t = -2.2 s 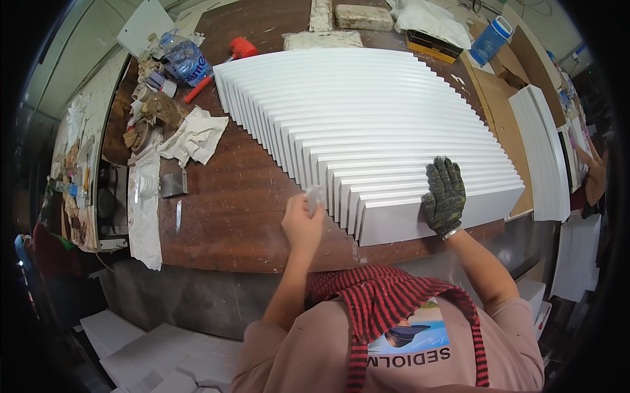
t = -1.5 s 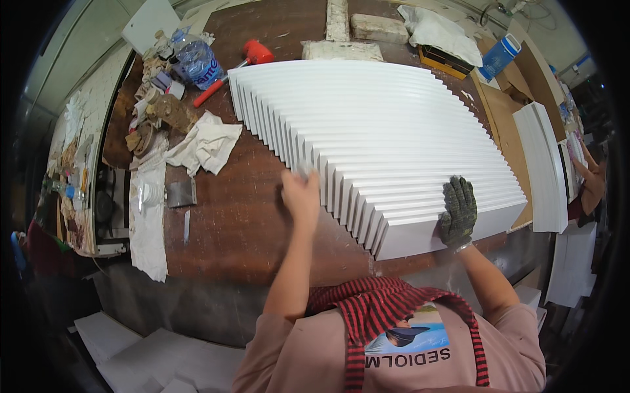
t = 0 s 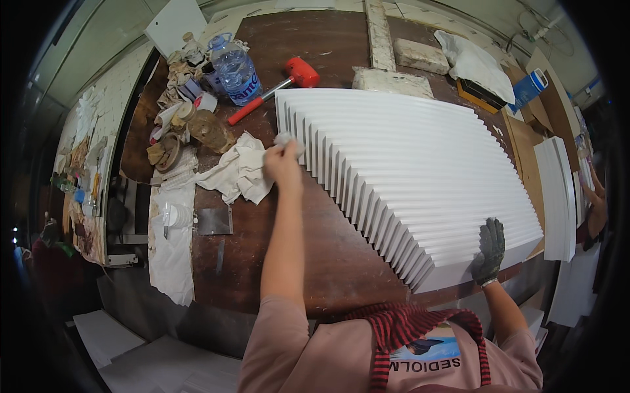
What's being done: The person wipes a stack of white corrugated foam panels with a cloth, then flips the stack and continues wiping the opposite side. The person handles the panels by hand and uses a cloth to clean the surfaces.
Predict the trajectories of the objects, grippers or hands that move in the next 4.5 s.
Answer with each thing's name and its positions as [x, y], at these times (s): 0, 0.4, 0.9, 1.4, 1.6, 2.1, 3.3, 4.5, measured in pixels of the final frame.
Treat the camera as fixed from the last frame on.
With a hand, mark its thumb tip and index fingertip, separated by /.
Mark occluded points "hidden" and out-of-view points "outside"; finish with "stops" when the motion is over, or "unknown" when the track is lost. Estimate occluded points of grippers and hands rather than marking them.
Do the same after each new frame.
small gray cloth wad: [285, 141] [332, 165] [334, 193] [321, 166] [330, 150] [335, 170] [283, 130] [271, 107]
left hand: [289, 151]/[284, 157] [340, 171]/[329, 174] [345, 180]/[334, 187] [333, 158]/[322, 166] [341, 154]/[327, 160] [345, 168]/[331, 174] [290, 132]/[281, 140] [278, 114]/[267, 122]
right hand: [480, 250]/[484, 224] [481, 249]/[485, 225] [483, 248]/[487, 224] [486, 240]/[488, 216] [491, 235]/[491, 212] [485, 242]/[486, 218] [479, 252]/[485, 226] [479, 254]/[484, 228]

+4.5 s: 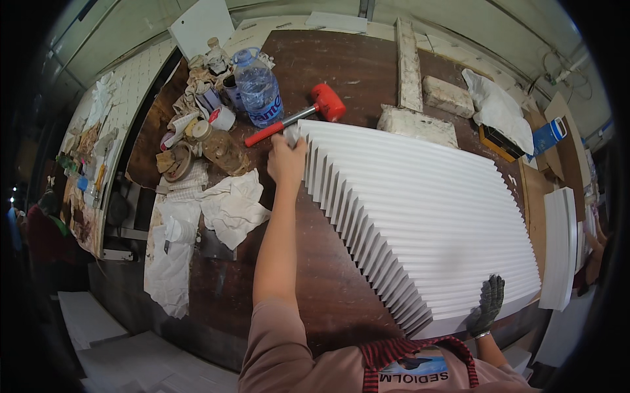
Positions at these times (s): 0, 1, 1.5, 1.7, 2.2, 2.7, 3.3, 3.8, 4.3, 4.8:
small gray cloth wad: [291, 135] [290, 163] [293, 147] [307, 170] [196, 256] [184, 270] stops
white wiping cloth: [233, 205] [233, 205] [233, 205] [233, 205] [233, 205] [243, 200] [335, 267] [306, 196] [301, 139] [316, 144]
left hand: [298, 143]/[285, 149] [298, 163]/[287, 172] [304, 154]/[292, 159] [316, 170]/[300, 174] [204, 258]/[194, 260] [242, 202]/[220, 191] [317, 247]/[323, 238] [292, 183]/[294, 167] [289, 155]/[290, 134] [301, 145]/[303, 127]

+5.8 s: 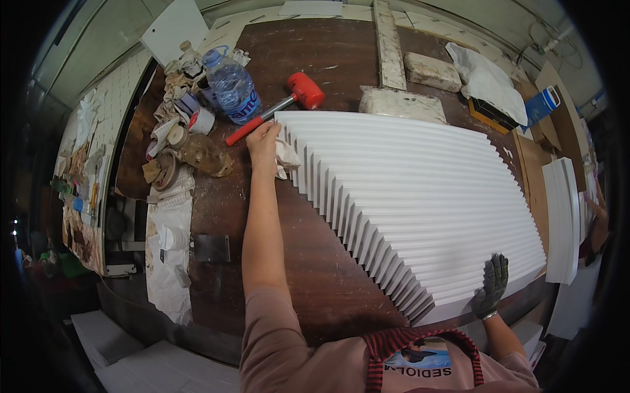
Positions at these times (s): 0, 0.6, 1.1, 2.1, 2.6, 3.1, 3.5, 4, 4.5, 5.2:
white wiping cloth: [285, 155] [290, 151] [309, 160] [357, 257] [377, 294] [388, 305] [386, 309] [375, 297] [373, 270] [344, 256]
left hand: [279, 125]/[279, 124] [287, 147]/[276, 136] [309, 177]/[299, 158] [362, 276]/[362, 267] [371, 297]/[371, 286] [377, 308]/[371, 291] [387, 309]/[384, 289] [372, 295]/[366, 279] [367, 282]/[364, 264] [359, 264]/[343, 256]

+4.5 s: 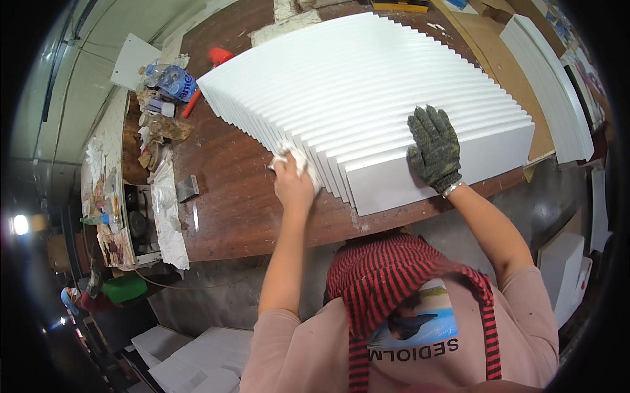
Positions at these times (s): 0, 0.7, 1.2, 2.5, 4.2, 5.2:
white wiping cloth: [297, 164] [275, 161] [284, 161] [301, 166] [304, 169] [329, 209]
left hand: [301, 179]/[292, 163] [295, 167]/[281, 165] [295, 164]/[284, 156] [296, 147]/[288, 148] [288, 143]/[282, 148] [332, 203]/[325, 188]

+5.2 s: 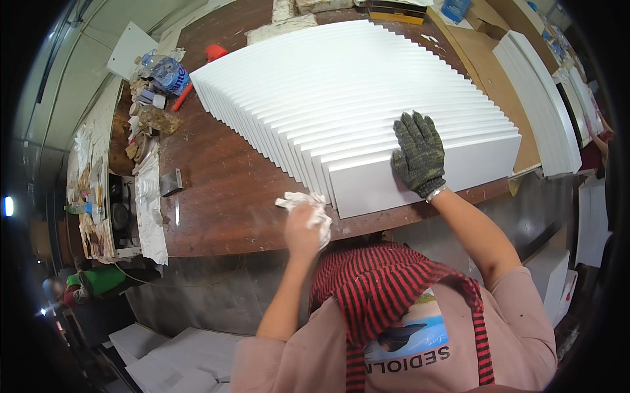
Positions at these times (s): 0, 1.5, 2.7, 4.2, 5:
white wiping cloth: [311, 210] [311, 197] [359, 143] [249, 137] [252, 138]
left hand: [315, 204]/[308, 189] [324, 204]/[321, 186] [354, 163]/[360, 147] [255, 130]/[241, 129] [260, 129]/[249, 128]
right hand: [397, 152]/[399, 123] [399, 152]/[400, 123] [393, 154]/[397, 125] [406, 155]/[407, 129] [406, 156]/[410, 132]

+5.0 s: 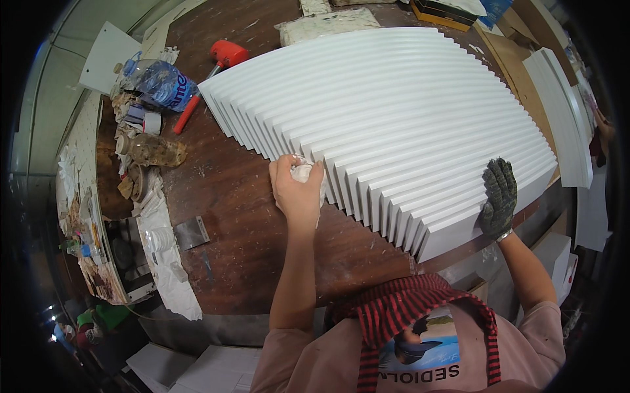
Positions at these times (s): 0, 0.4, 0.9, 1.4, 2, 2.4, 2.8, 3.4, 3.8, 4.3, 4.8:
white wiping cloth: [307, 177] [306, 170] [306, 172] [296, 161] [293, 158] [280, 148] [310, 179] [276, 150] [307, 196] [329, 238] [270, 163]
left hand: [317, 165]/[300, 163] [317, 162]/[306, 160] [312, 160]/[306, 157] [315, 158]/[315, 149] [313, 161]/[315, 156] [311, 155]/[316, 153] [318, 161]/[311, 154] [315, 152]/[318, 153] [289, 158]/[285, 161] [308, 213]/[305, 199] [241, 151]/[232, 136]

